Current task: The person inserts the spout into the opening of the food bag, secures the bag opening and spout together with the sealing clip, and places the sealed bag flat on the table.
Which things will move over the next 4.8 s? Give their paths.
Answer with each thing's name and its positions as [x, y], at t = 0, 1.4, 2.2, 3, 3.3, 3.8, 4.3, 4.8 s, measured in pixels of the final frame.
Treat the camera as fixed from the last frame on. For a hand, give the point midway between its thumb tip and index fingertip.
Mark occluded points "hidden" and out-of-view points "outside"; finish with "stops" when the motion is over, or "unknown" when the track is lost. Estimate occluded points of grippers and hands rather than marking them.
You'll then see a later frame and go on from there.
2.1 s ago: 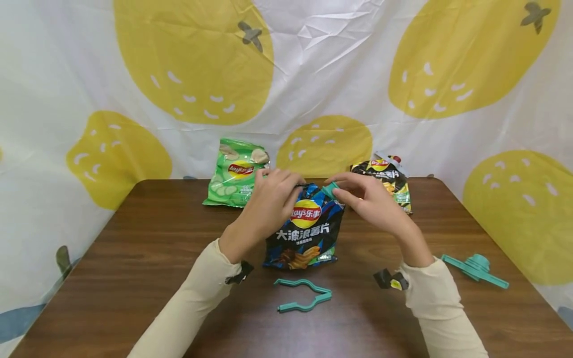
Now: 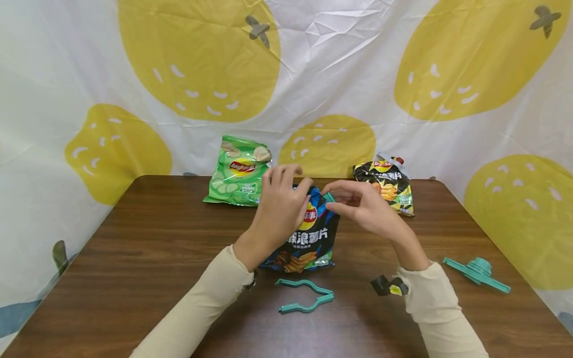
blue and black chip bag: [304, 231] [300, 233] [298, 234] [293, 233] [292, 232] [290, 230] [291, 230] [295, 233]
teal capped spout: [328, 198] [324, 198] [321, 197] [313, 192] [309, 190] [309, 189] [312, 190] [319, 196]
teal sealing clip: [307, 295] [307, 295] [310, 299] [318, 289] [331, 277] [343, 253] [335, 225] [322, 212]
left hand: [311, 189] [325, 201] [323, 200] [316, 196] [313, 194] [313, 193] [316, 195] [320, 199]
right hand: [326, 198] [331, 195] [324, 302] [334, 295] [345, 283] [356, 264] [349, 238] [334, 220]

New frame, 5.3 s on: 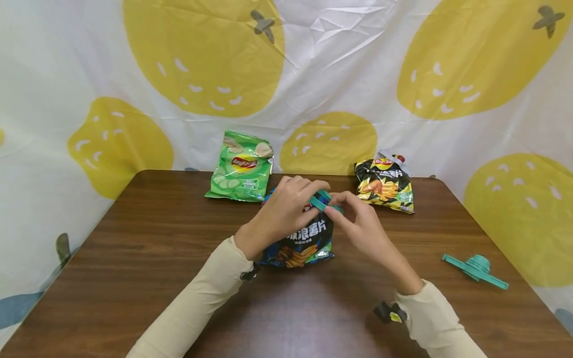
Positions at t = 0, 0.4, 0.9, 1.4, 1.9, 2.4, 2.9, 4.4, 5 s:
blue and black chip bag: [299, 231] [299, 230] [298, 235] [301, 237] [300, 238] [300, 240] [305, 249] [289, 260] [298, 275]
teal sealing clip: [322, 204] [323, 202] [325, 204] [326, 201] [327, 201] [328, 201] [327, 199] [349, 228] [360, 249]
left hand: [327, 195] [327, 196] [325, 198] [324, 190] [319, 199] [320, 197] [321, 201] [296, 208] [311, 223]
right hand: [329, 205] [329, 197] [327, 200] [326, 199] [325, 200] [325, 200] [326, 200] [355, 228] [324, 234]

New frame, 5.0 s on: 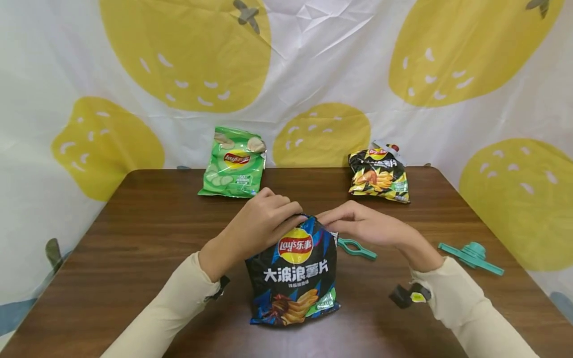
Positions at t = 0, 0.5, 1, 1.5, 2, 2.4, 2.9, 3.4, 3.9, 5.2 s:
blue and black chip bag: [293, 271] [287, 287] [288, 275] [288, 275] [284, 260] [283, 255] [288, 250] [292, 245] [290, 242] [283, 240]
teal capped spout: hidden hidden [338, 217] [341, 215] [322, 209] [320, 208] [322, 206] [325, 205] [319, 207] [308, 209]
left hand: [305, 218] [311, 229] [305, 218] [305, 218] [297, 207] [294, 201] [298, 195] [306, 196] [315, 207] [311, 207]

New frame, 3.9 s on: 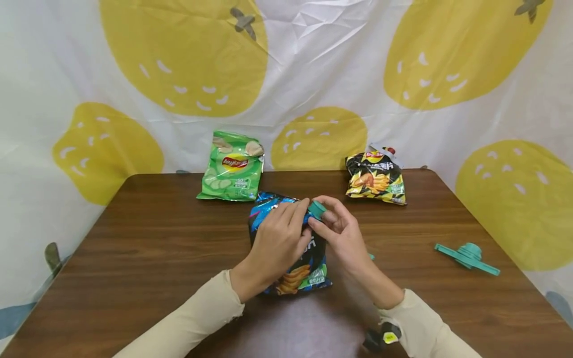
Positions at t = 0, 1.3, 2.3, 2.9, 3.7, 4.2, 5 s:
blue and black chip bag: [288, 245] [281, 243] [279, 242] [282, 246] [284, 248] [279, 252] [275, 249]
teal capped spout: [316, 210] [305, 211] [303, 209] [308, 212] stops
teal sealing clip: [371, 257] [345, 251] [320, 220] [299, 209] stops
left hand: [312, 210] [308, 209] [308, 208] [306, 211] [305, 205] [302, 207] [273, 208]
right hand: [313, 209] [350, 256] [331, 233] [311, 214] [307, 210] stops

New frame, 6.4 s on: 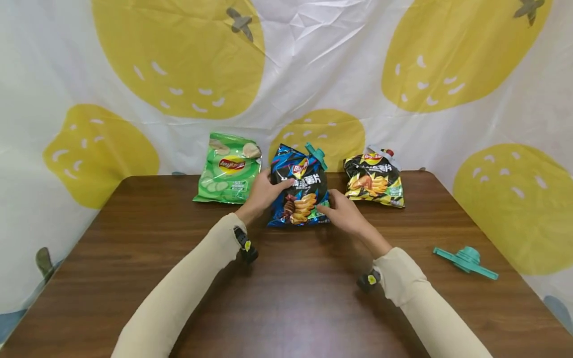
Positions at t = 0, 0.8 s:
right hand: [322, 198] [328, 187]

